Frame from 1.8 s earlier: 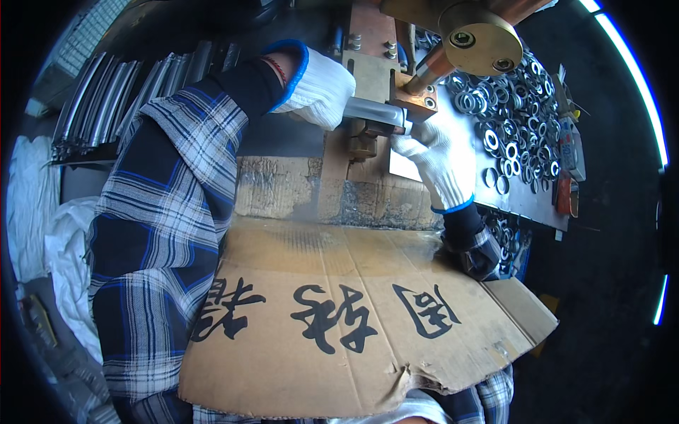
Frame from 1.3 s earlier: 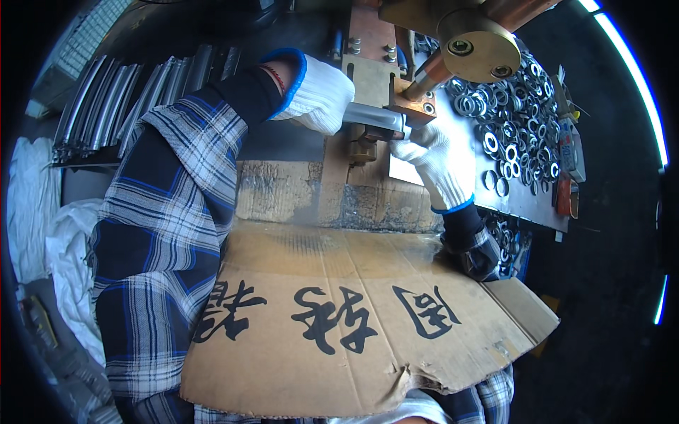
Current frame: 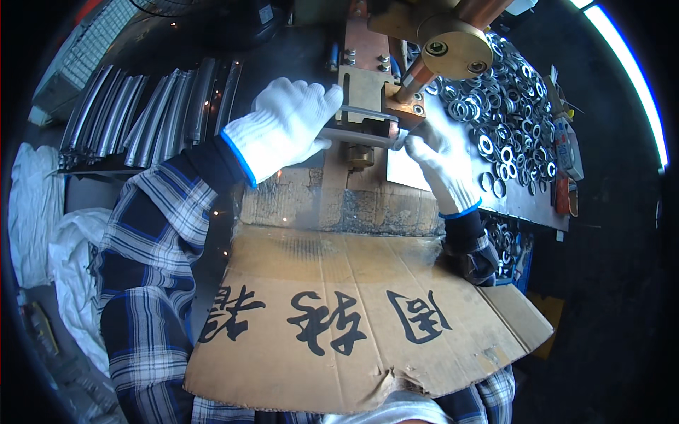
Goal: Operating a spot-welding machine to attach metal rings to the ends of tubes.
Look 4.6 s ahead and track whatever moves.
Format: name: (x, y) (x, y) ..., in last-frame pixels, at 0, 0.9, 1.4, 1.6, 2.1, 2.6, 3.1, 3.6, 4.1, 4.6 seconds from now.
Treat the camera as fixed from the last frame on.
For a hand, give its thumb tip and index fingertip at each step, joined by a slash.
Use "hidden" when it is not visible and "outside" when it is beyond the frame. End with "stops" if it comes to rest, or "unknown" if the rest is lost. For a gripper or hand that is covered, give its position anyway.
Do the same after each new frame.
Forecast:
metal tube assembly with end rings: (321, 125) (331, 133) (335, 126) (335, 125) (340, 123) stops
left hand: (320, 143)/(335, 96) (324, 149)/(328, 122) (356, 140)/(328, 127) (354, 137)/(327, 125) (358, 137)/(331, 123) stops
right hand: (410, 139)/(406, 114) (398, 146)/(400, 136) (404, 147)/(414, 150) (403, 145)/(405, 136) (404, 147)/(421, 154) (402, 145)/(422, 151) (407, 145)/(414, 128) (404, 145)/(410, 121) stops

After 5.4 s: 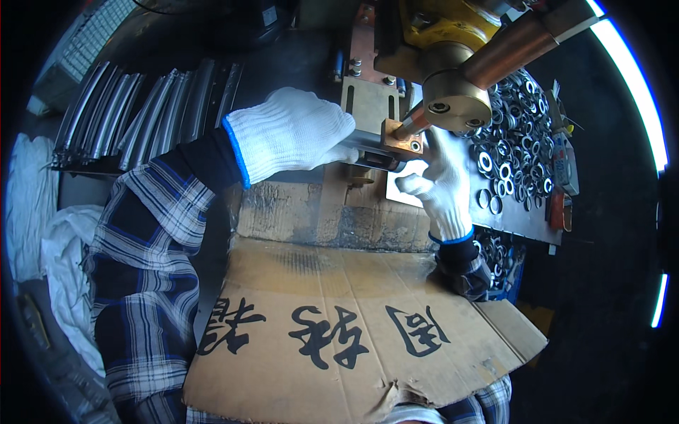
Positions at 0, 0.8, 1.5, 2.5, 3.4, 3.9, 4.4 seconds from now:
metal tube assembly with end rings: (327, 142) (306, 182) (121, 167) hidden hidden hidden hidden
left hand: (348, 155)/(320, 135) (316, 196)/(317, 150) (97, 132)/(163, 138) (76, 188)/(96, 137) unknown
right hand: (408, 167)/(421, 118) (446, 175)/(463, 152) (438, 178)/(449, 154) (498, 221)/(508, 188) (584, 307)/(605, 292) (595, 315)/(615, 304) (554, 222)/(566, 215)

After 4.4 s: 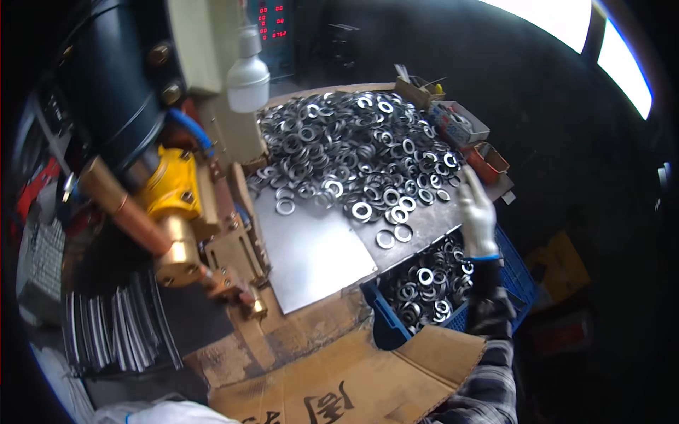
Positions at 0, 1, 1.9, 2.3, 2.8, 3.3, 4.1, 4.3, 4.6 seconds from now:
curved metal half-tube strip: (165, 323) (165, 323) (165, 323) (165, 323) (165, 323) (155, 307) (147, 308) (163, 320) (162, 328)
left hand: outside (198, 422)/(220, 405) (199, 419)/(213, 399) (180, 417)/(201, 397) (149, 348)/(138, 336) (171, 323)/(156, 313) (152, 329)/(149, 324) (165, 331)/(158, 315) (169, 337)/(164, 313)
right hand: (464, 188)/(472, 168) (403, 184)/(410, 174) (337, 252)/(333, 224) (375, 209)/(381, 197) (331, 272)/(319, 252) (337, 265)/(330, 244) (337, 263)/(336, 257) (345, 259)/(343, 243) (338, 249)/(335, 228)

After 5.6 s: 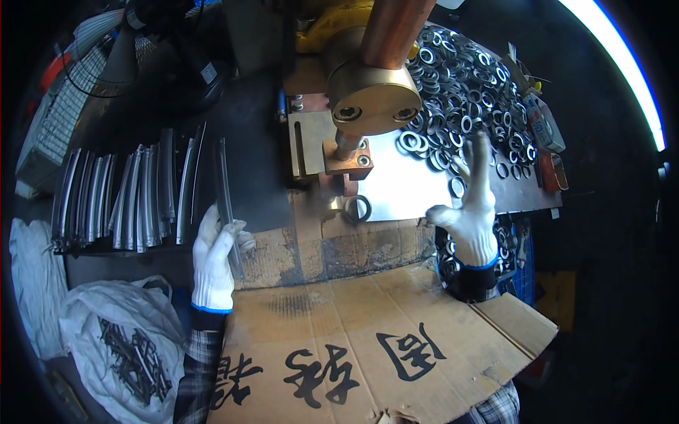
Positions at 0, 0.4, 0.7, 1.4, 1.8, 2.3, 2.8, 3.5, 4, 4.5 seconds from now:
curved metal half-tube strip: (227, 210) (230, 216) (250, 237) (274, 191) (274, 191) (274, 189) (274, 187) (270, 186) stops
metal ring: (359, 209) (355, 209) (352, 209) (352, 183) (352, 187) stops
left hand: (233, 226)/(226, 202) (235, 235)/(227, 206) (246, 255)/(238, 220) (270, 206)/(269, 170) (272, 204)/(269, 171) (269, 202)/(270, 165) stops
right hand: (427, 219)/(485, 136) (369, 224)/(361, 176) (364, 225)/(356, 180) (352, 197)/(352, 154) (352, 195)/(346, 167) (347, 195)/(346, 161) (352, 191)/(348, 170) (345, 195)/(347, 191) (341, 199)/(341, 182) (337, 200)/(356, 196)

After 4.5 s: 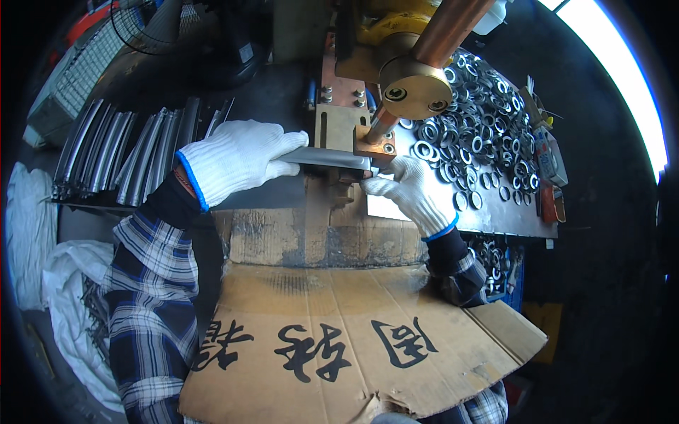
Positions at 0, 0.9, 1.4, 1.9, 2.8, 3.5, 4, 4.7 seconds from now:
curved metal half-tube strip: (296, 155) (297, 157) (297, 157) (295, 154) (315, 187) (294, 171) (288, 178) (289, 177)
curved metal half-tube strip: hidden hidden hidden (191, 133) (191, 133) (191, 133) (182, 136) (183, 149)
metal ring: (373, 170) (374, 170) (371, 171) (373, 172) (377, 234) hidden hidden hidden
metal ring: hidden hidden hidden (429, 149) (436, 151) (375, 173) (372, 172) (369, 171)
left hand: (291, 170)/(296, 143) (292, 172)/(299, 145) (291, 172)/(298, 145) (285, 170)/(292, 140) (297, 185)/(308, 172) (276, 174)/(278, 162) (218, 176)/(193, 164) (173, 171)/(173, 156)
right hand: (358, 182)/(374, 183) (358, 184)/(395, 187) (360, 183)/(368, 175) (366, 185)/(362, 151) (432, 163)/(442, 142) (375, 179)/(369, 148) (379, 187)/(381, 175) (380, 190)/(378, 171)

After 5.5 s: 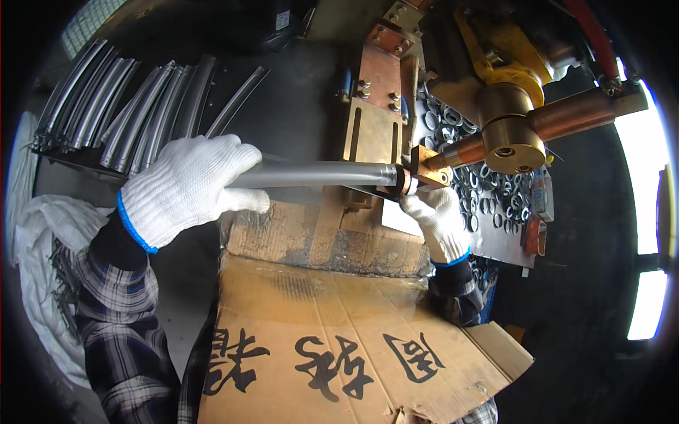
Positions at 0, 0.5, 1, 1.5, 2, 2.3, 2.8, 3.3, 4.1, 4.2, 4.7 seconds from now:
curved metal half-tube strip: (345, 187) (324, 183) (331, 185) (331, 186) (331, 182) (333, 183) (332, 184) (324, 178) (319, 223) (324, 246) (383, 211)
curved metal half-tube strip: (292, 174) (299, 156) (312, 154) (312, 153) (313, 150) (313, 150) (315, 156) (312, 153) (327, 214) (334, 236) (394, 204)
metal ring: (410, 183) (410, 187) (412, 187) (413, 188) (414, 187) (416, 189) (412, 191) (409, 191) (424, 237) (418, 263) hidden
left hand: (258, 211)/(240, 167) (278, 175)/(249, 145) (292, 175)/(276, 142) (292, 171)/(281, 138) (299, 171)/(284, 135) (300, 172)/(285, 138) (298, 173)/(286, 140) (296, 171)/(294, 133) (315, 235)/(321, 219) (329, 244)/(333, 231) (424, 262)/(451, 174)
right hand: (404, 202)/(406, 194) (403, 201)/(406, 176) (405, 207)/(413, 179) (406, 199)/(410, 178) (405, 194)/(405, 167) (426, 174)/(413, 164) (424, 178)/(411, 172) (400, 198)/(401, 180) (422, 218)/(428, 184) (414, 236)/(424, 193) (369, 269)/(354, 249)

